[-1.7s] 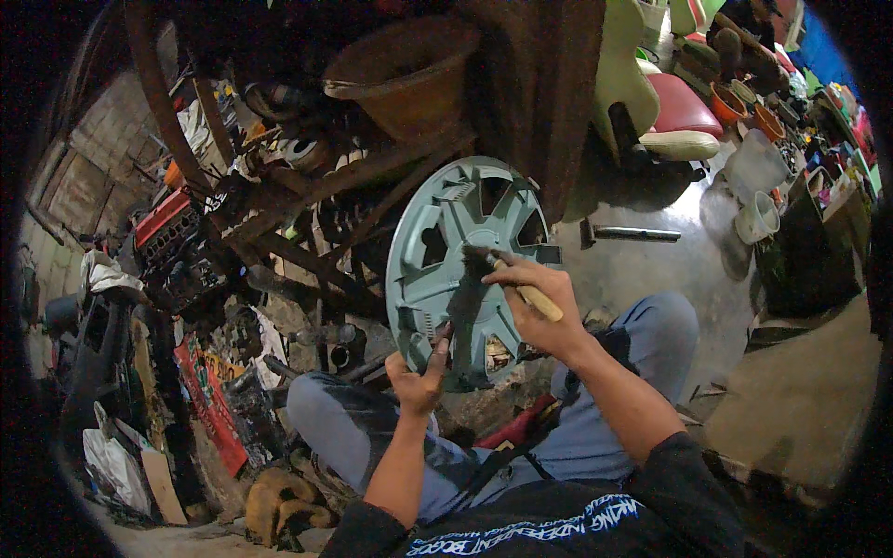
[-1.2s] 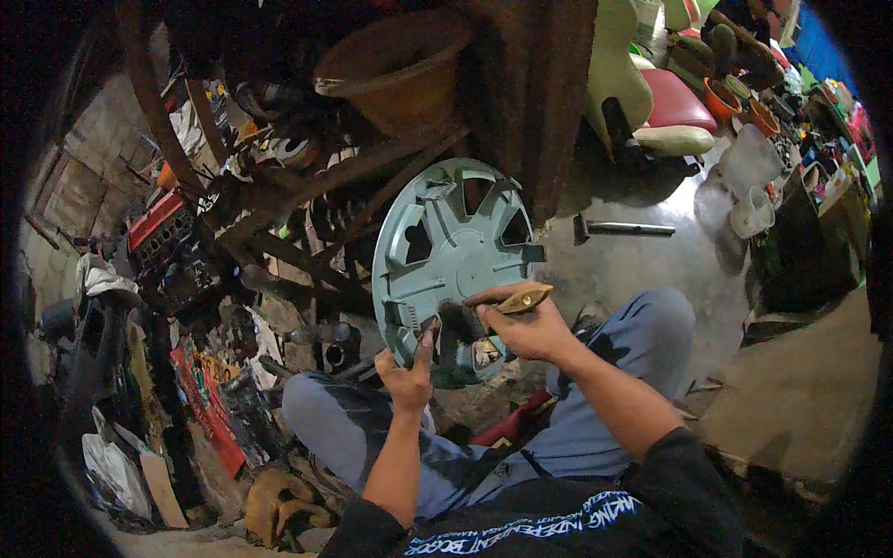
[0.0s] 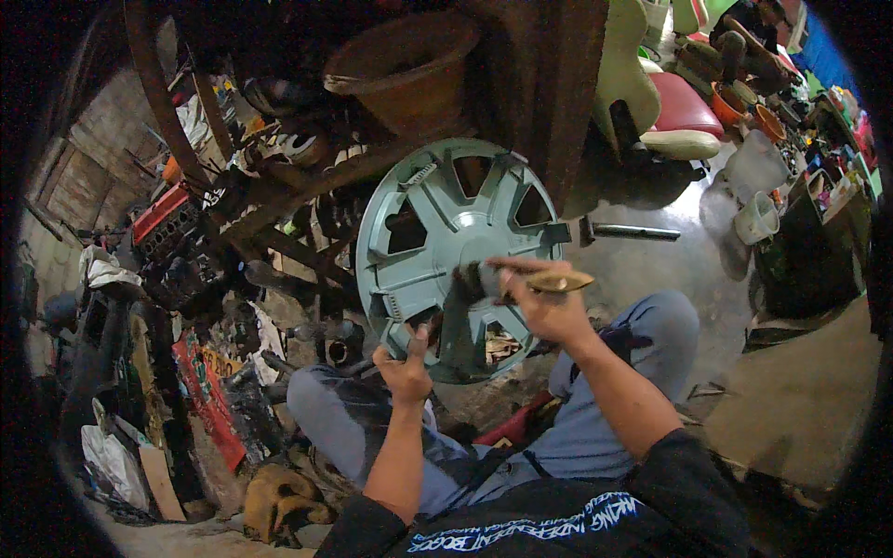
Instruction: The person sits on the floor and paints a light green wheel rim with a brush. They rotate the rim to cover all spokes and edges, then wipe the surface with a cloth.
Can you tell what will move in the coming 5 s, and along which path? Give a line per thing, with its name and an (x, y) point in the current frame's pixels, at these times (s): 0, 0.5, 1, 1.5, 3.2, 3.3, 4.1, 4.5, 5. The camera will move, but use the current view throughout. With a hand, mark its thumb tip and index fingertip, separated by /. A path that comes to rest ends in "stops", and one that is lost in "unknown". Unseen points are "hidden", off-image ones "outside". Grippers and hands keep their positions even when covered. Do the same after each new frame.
light green wheel cover: (465, 258) (441, 239) (432, 218) (456, 229) (428, 323) (433, 323) (411, 346) (390, 351) (387, 357)
wooden-handled paintbrush: (525, 280) (505, 275) (535, 267) (569, 261) (581, 322) (589, 320) (562, 341) (528, 373) (576, 328)
left hand: (418, 331)/(420, 335) (378, 327)/(374, 320) (387, 309)/(378, 302) (401, 305)/(400, 314) (408, 434)/(379, 408) (409, 434)/(389, 414) (353, 460)/(348, 426) (311, 468)/(335, 430) (302, 470)/(306, 435)
right hand: (505, 283)/(495, 271) (489, 283)/(474, 265) (527, 269)/(510, 255) (567, 273)/(550, 253) (560, 338)/(561, 322) (576, 319)/(578, 307) (549, 340)/(547, 331) (510, 369)/(510, 364) (567, 323)/(571, 320)

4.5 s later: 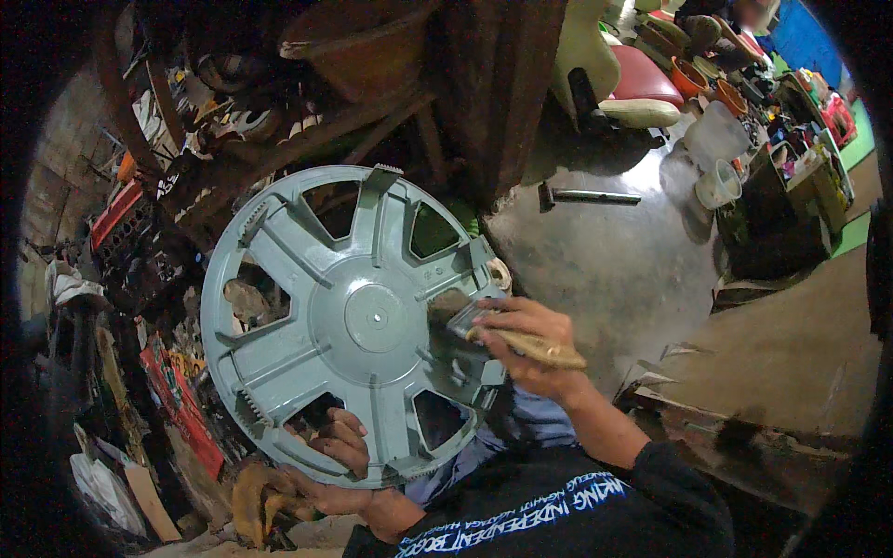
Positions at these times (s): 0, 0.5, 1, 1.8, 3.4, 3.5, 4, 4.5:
light green wheel cover: (359, 322) (355, 330) (351, 323) (359, 301) (361, 300) (363, 296) (361, 300) (371, 309)
wooden-handled paintbrush: (505, 333) (549, 287) (531, 316) (561, 298) (551, 303) (548, 288) (554, 335) (581, 268)
left hand: (289, 458)/(309, 413) (281, 462)/(280, 424) (237, 420)/(247, 396) (223, 311)/(249, 321) (210, 318)/(239, 329) (212, 313)/(248, 331) (214, 321)/(244, 330) (217, 326)/(244, 332)
right hand: (486, 331)/(486, 325) (539, 282)/(543, 279) (521, 315)/(521, 307) (538, 296)/(539, 289) (533, 314)/(527, 305) (531, 293)/(524, 283) (538, 343)/(534, 329) (562, 271)/(559, 263)

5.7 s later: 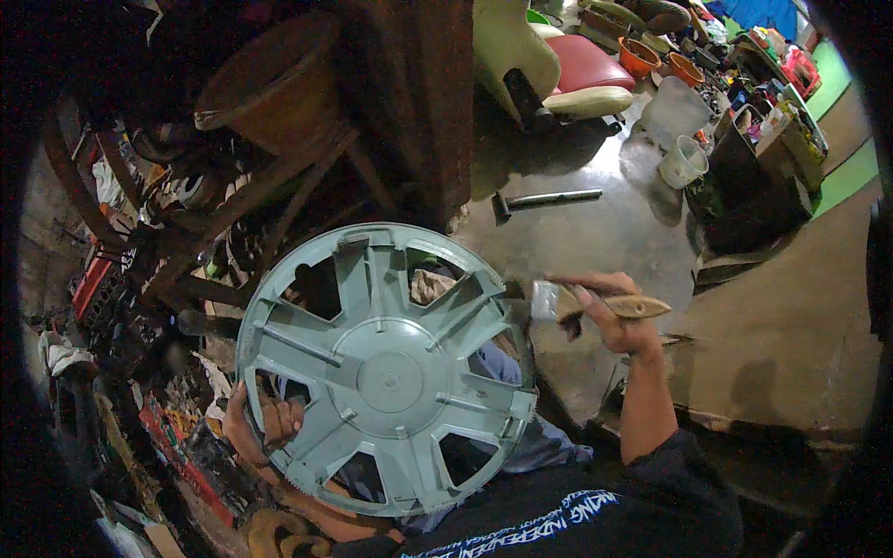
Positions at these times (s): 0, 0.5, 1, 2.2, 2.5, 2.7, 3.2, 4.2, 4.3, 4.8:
light green wheel cover: (386, 374) (381, 377) (384, 370) (356, 396) (352, 392) (351, 394) (352, 397) (340, 400) stops
wooden-handled paintbrush: (586, 303) (588, 346) (533, 268) (505, 353) (508, 367) (512, 384) (499, 370) (512, 371) (489, 370) (497, 396)
left hand: (230, 395)/(250, 393) (239, 406)/(258, 402) (239, 408)/(257, 401) (235, 391)/(254, 383) (251, 365)/(219, 332) (377, 408)/(347, 342) (400, 423)/(390, 353) unknown
right hand: (576, 298)/(555, 274) (578, 345)/(558, 322) (531, 275)/(513, 242) (502, 350)/(483, 319) (512, 369)/(499, 337) (506, 378)/(492, 347) (497, 377)/(483, 340) (491, 375)/(475, 366) (476, 373)/(461, 361) (479, 387)/(467, 385)

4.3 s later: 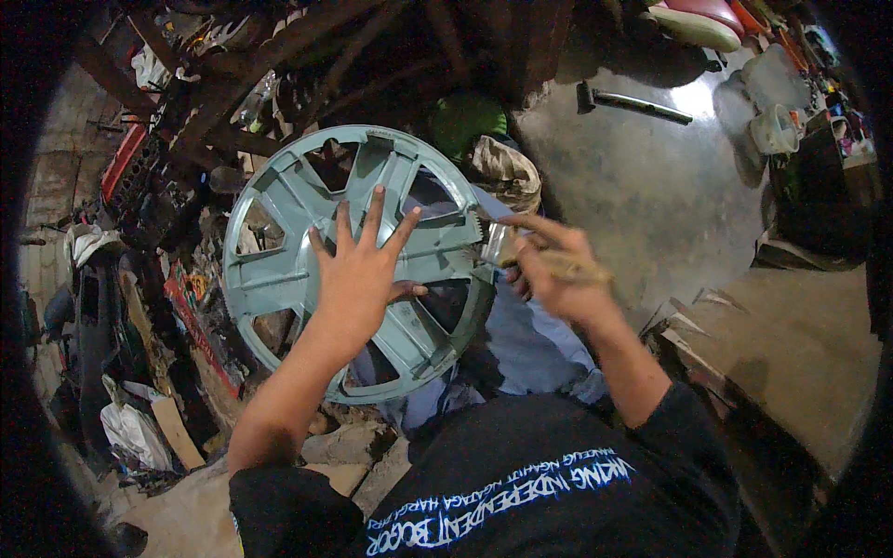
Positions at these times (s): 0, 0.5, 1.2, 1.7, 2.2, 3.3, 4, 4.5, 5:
wooden-handled paintbrush: (537, 257) (538, 290) (527, 289) (546, 268) (516, 280) (590, 295) (550, 314) (557, 289) (555, 277)
right hand: (521, 256)/(507, 239) (521, 274)/(507, 270) (521, 264)/(518, 239) (524, 257)/(527, 227) (506, 272)/(509, 231) (579, 301)/(581, 256) (547, 308)/(548, 258) (545, 288)/(530, 243) (545, 275)/(521, 237)

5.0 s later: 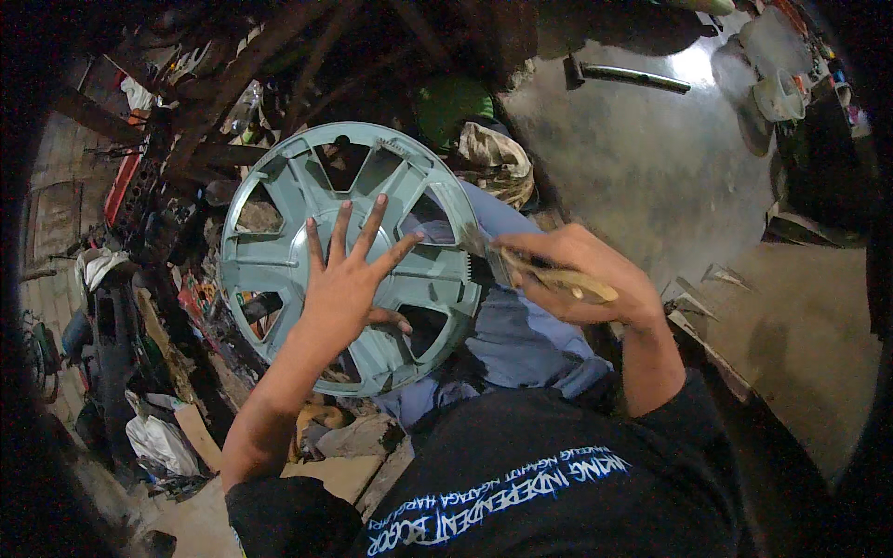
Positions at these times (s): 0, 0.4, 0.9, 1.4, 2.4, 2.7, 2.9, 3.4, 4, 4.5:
wooden-handled paintbrush: (534, 272) (530, 255) (548, 211) (520, 152) (541, 159) (491, 139) (541, 215) (480, 153) (472, 144) (466, 161)
right hand: (523, 270)/(495, 231) (518, 256)/(489, 226) (519, 202)/(503, 184) (479, 173)/(467, 152) (523, 174)/(525, 171) (466, 141)/(452, 115) (519, 216)/(500, 201) (461, 154)/(462, 123) (452, 165)/(452, 122) (452, 161)/(453, 124)

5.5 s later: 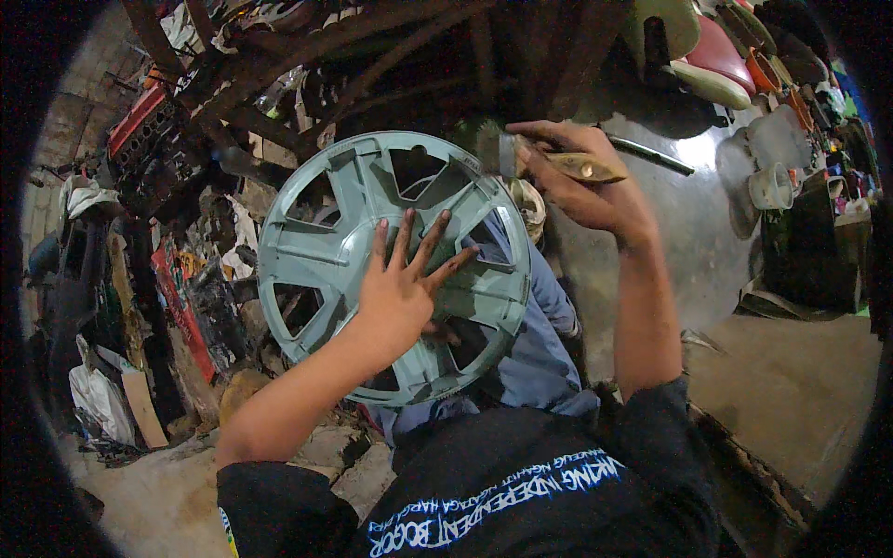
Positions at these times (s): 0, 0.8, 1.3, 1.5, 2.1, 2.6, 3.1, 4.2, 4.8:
light green wheel cover: (392, 266) (405, 269) (402, 265) (407, 265) (413, 274) (404, 286) (411, 297) (420, 299) (420, 303)
wooden-handled paintbrush: (544, 160) (573, 220) (590, 302) (565, 334) (540, 323) (561, 314) (584, 322) (551, 335) (537, 325)
left hand: (449, 339)/(478, 244) (360, 267)/(328, 188) (262, 301)/(288, 284) (273, 303)/(295, 289) (288, 353)/(311, 338) (297, 393)/(310, 361) (309, 431)/(338, 408) (348, 428)/(369, 397) (324, 420)/(340, 387)
right hand: (521, 187)/(518, 162) (550, 215)/(546, 179) (587, 312)/(587, 260) (559, 345)/(557, 294) (513, 332)/(517, 296) (539, 326)/(553, 282) (573, 331)/(576, 294) (552, 326)/(541, 301) (531, 321)/(526, 295)

